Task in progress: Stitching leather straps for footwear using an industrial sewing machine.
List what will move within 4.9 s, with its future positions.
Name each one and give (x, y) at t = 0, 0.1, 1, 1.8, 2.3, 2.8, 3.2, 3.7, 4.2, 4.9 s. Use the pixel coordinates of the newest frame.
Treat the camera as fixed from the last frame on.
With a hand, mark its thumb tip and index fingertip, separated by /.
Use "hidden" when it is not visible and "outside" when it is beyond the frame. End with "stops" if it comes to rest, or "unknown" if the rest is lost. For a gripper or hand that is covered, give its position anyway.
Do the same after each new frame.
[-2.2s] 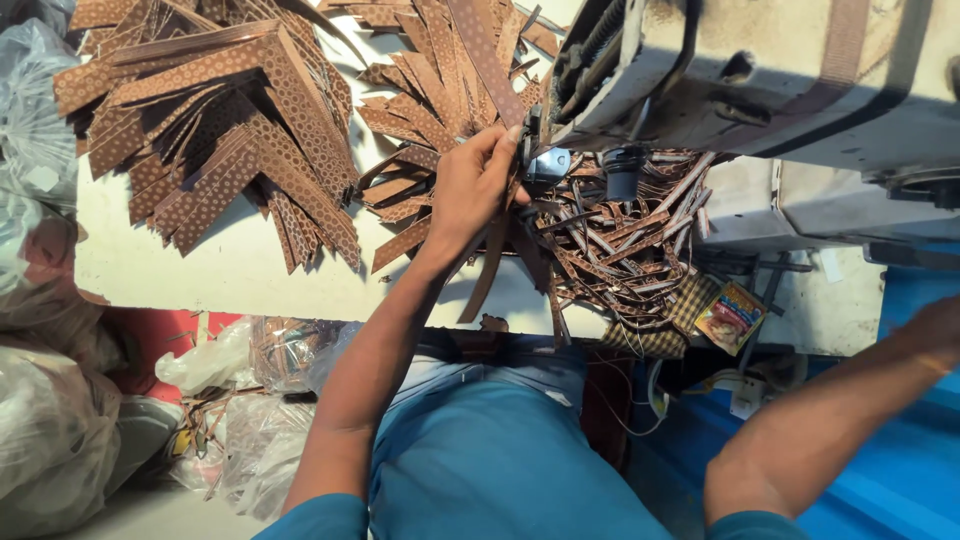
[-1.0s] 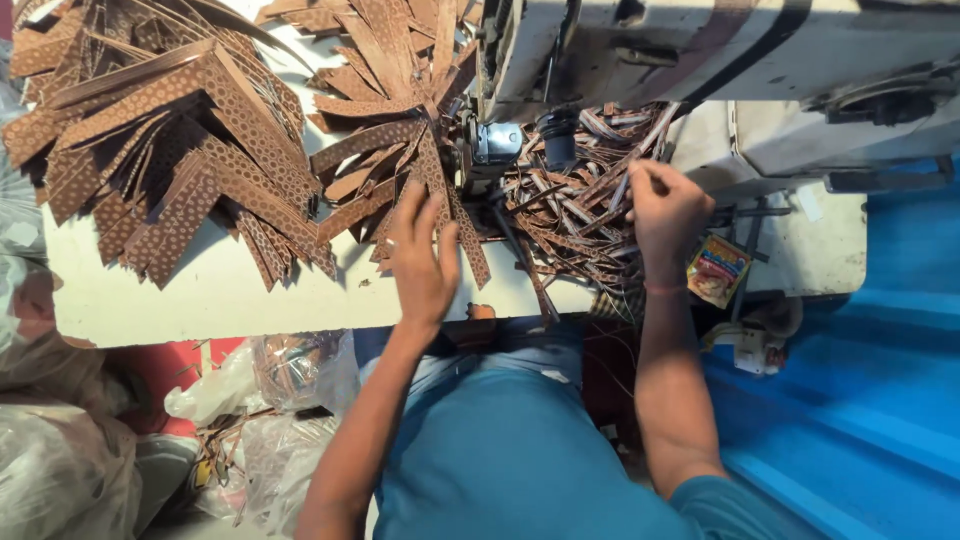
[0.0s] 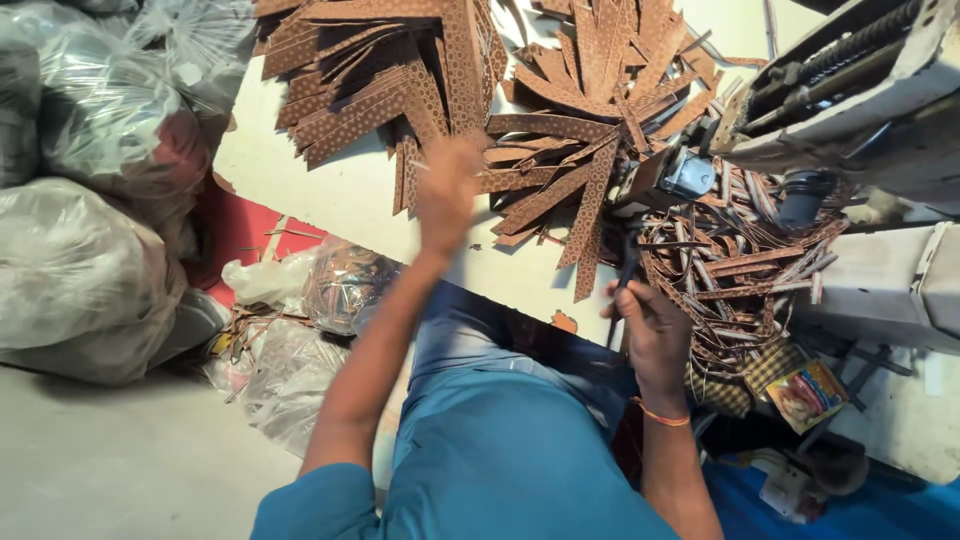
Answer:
thin brown leather strip: (624, 278) (625, 278) (634, 268) (634, 260) (639, 288) (640, 292) (647, 294) (642, 282) (680, 203) (671, 160)
brown patterned V-shaped leather strap: hidden (417, 124) (658, 317) (641, 297) (642, 338) (644, 339) (646, 339) (644, 336) (671, 256) (675, 197)
left hand: (463, 177)/(475, 162) (408, 125)/(394, 91) (626, 287)/(631, 264) (616, 278)/(621, 266) (623, 319)/(628, 300) (620, 321)/(626, 302) (618, 311)/(615, 306) (626, 311)/(617, 299) (658, 231)/(643, 207) (657, 171)/(647, 158)
right hand: (620, 294)/(615, 284) (626, 294)/(623, 285) (631, 298)/(630, 279) (643, 314)/(644, 295) (643, 295)/(645, 287) (647, 295)/(662, 282) (655, 284)/(679, 279) (658, 281)/(677, 273) (656, 263)/(687, 223) (660, 207)/(687, 163)

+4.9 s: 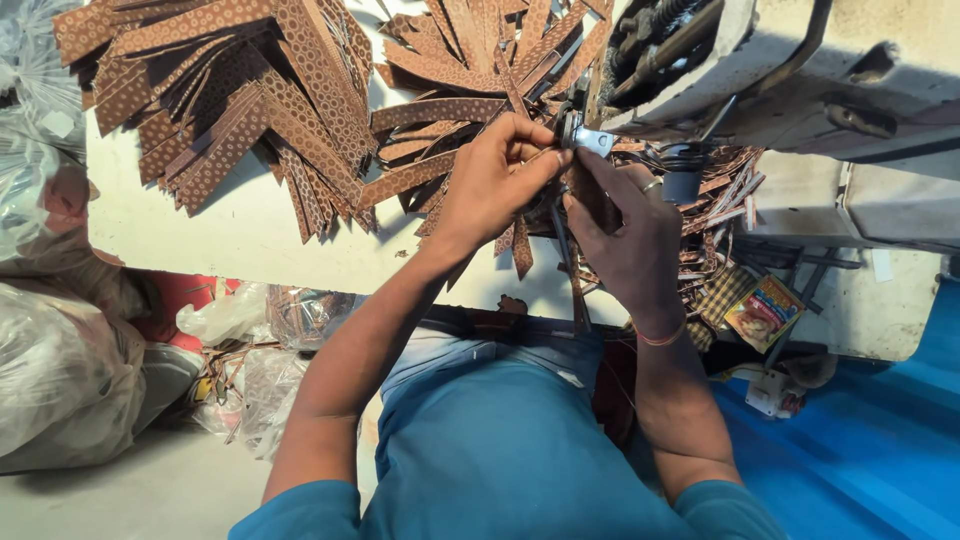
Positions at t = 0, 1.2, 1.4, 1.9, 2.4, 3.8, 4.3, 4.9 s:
thin brown leather strip: (569, 143) (569, 146) (573, 140) (576, 129) (582, 151) (562, 160) (585, 158) hidden
brown patterned V-shaped leather strap: (582, 183) (565, 178) (561, 165) (558, 153) (554, 154) (555, 90) (570, 80) (531, 77)
left hand: (558, 156)/(546, 141) (569, 166)/(549, 135) (567, 155)/(552, 125) (559, 156)/(557, 104) (543, 152)/(545, 131) (552, 152)/(558, 125) (574, 114)/(573, 133) (505, 119)/(490, 80)
right hand: (569, 200)/(585, 148) (572, 204)/(575, 187) (584, 194)/(582, 169) (595, 175)/(588, 147) (577, 212)/(581, 180) outside unknown

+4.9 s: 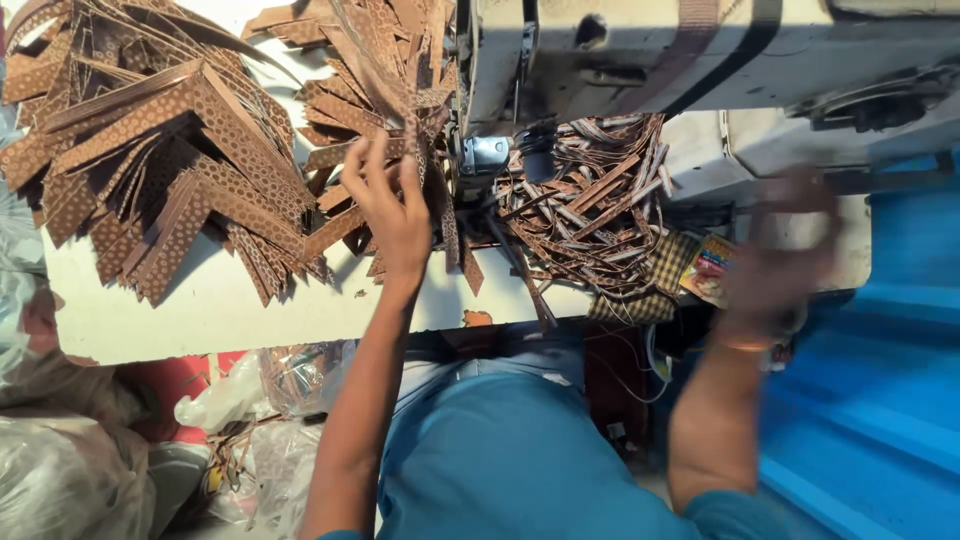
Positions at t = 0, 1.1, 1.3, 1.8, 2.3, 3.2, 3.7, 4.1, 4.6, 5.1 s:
brown patterned V-shaped leather strap: (408, 114) (415, 150) stops
thin brown leather strip: hidden (609, 204) (551, 218) (488, 254) (483, 264) (513, 274) (513, 284) (513, 284) (514, 280) (486, 240)
brown patterned V-shaped leather strap: hidden (174, 93) (234, 165) (528, 288) (517, 271) (535, 319) (530, 321) (533, 324) (535, 323) (510, 286)
left hand: (402, 154)/(383, 125) (188, 105)/(161, 95) (220, 173)/(213, 172) (481, 274)/(489, 255) (473, 253)/(480, 237) (506, 305)/(516, 287) (510, 314)/(511, 292) (503, 311)/(499, 302) (512, 317)/(502, 303) (482, 270)/(470, 255)
right hand: (782, 198)/(784, 197) (613, 225)/(609, 219) (561, 251)/(559, 234) (505, 296)/(499, 273) (505, 312)/(503, 300) (517, 289)/(514, 279) (518, 282)/(522, 265) (517, 267)/(535, 255) (517, 264)/(536, 251) (497, 303)/(506, 260)

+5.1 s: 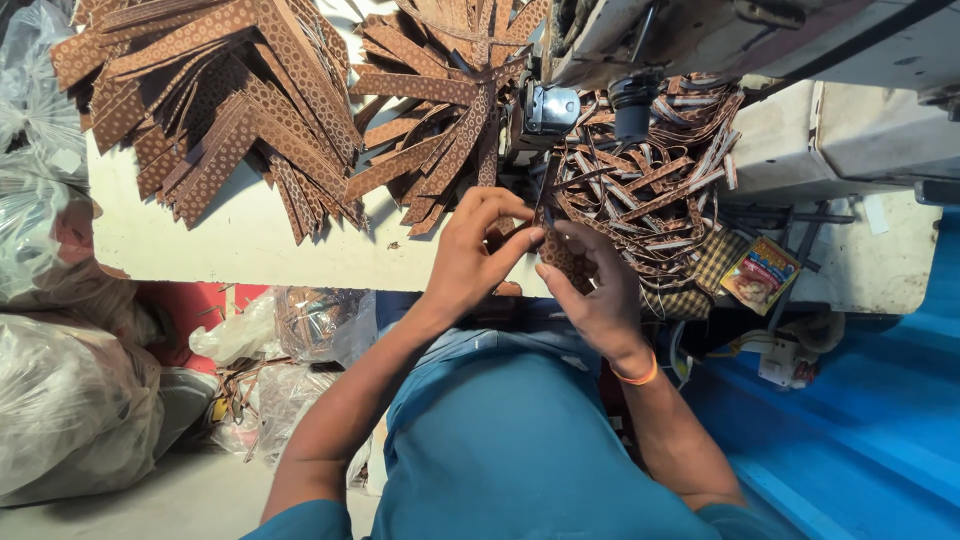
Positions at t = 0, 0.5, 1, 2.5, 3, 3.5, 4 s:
thin brown leather strip: (545, 202) (529, 106) (524, 105) (528, 95) (551, 102) (553, 97) (527, 131)
brown patterned V-shaped leather strap: (561, 255) (534, 149) (530, 143) (516, 137) (494, 93) (495, 97) (492, 79)
left hand: (537, 233)/(525, 216) (523, 127)/(505, 110) (520, 120)/(506, 108) (517, 109)/(506, 79) (520, 138)/(513, 129) (498, 76)/(493, 67) (522, 153)/(521, 113)
right hand: (543, 271)/(560, 228) (528, 165)/(538, 126) (528, 153)/(541, 115) (544, 128)/(536, 98) (583, 138)/(573, 106) (537, 152)/(530, 122) (569, 142)/(543, 98)

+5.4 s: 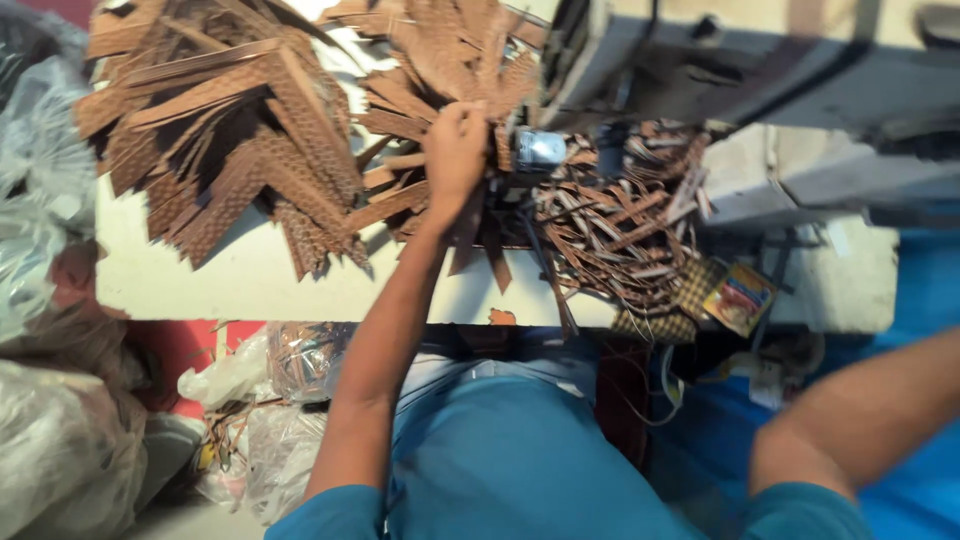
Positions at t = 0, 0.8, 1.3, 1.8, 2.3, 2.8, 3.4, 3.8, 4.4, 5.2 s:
brown patterned V-shaped leather strap: (468, 93) (487, 140) stops
thin brown leather strip: hidden (685, 190) (535, 277) (530, 265) (531, 266) (515, 264) (504, 262) (527, 272) (543, 282) (544, 282)
brown patterned V-shaped leather strap: hidden hidden hidden (257, 165) (275, 169) (552, 310) (536, 268) (543, 280) (558, 321) (560, 328)
left hand: (483, 104)/(484, 111) (499, 270)/(504, 260) (502, 253)/(503, 244) (276, 187)/(254, 171) (265, 199)/(244, 183) (508, 287)/(516, 279) (497, 253)/(503, 242) (511, 270)/(519, 255) (534, 308)/(536, 287) (529, 309)/(526, 305)

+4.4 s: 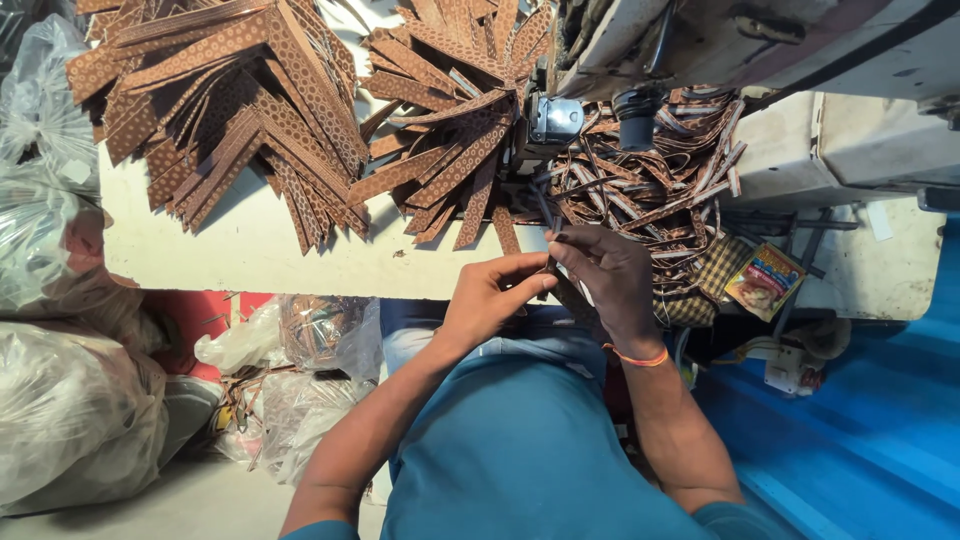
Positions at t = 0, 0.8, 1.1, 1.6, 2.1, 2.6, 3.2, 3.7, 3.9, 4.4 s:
thin brown leather strip: (558, 252) (559, 252) (558, 250) (536, 205) (563, 143) (516, 110) (522, 100) (526, 108) stops
brown patterned V-shaped leather strap: (573, 294) (575, 301) (575, 302) (553, 259) (565, 202) (538, 153) (543, 144) (536, 144) (525, 134) (522, 138)
left hand: (547, 279)/(550, 257) (542, 280)/(540, 276) (550, 288)/(538, 276) (532, 241)/(524, 231) (546, 175)/(525, 150) (517, 134)/(498, 120) (519, 120)/(508, 110) (518, 124)/(511, 106) (509, 121)/(513, 104) (521, 126)/(509, 109)
right hand: (557, 247)/(555, 235) (564, 231)/(582, 218) (564, 223)/(584, 213) (552, 250)/(565, 209) (557, 213)/(565, 163) (526, 170)/(530, 117) (529, 158)/(538, 112) (527, 158)/(526, 127) (537, 120)/(538, 107) (531, 164)/(533, 140)

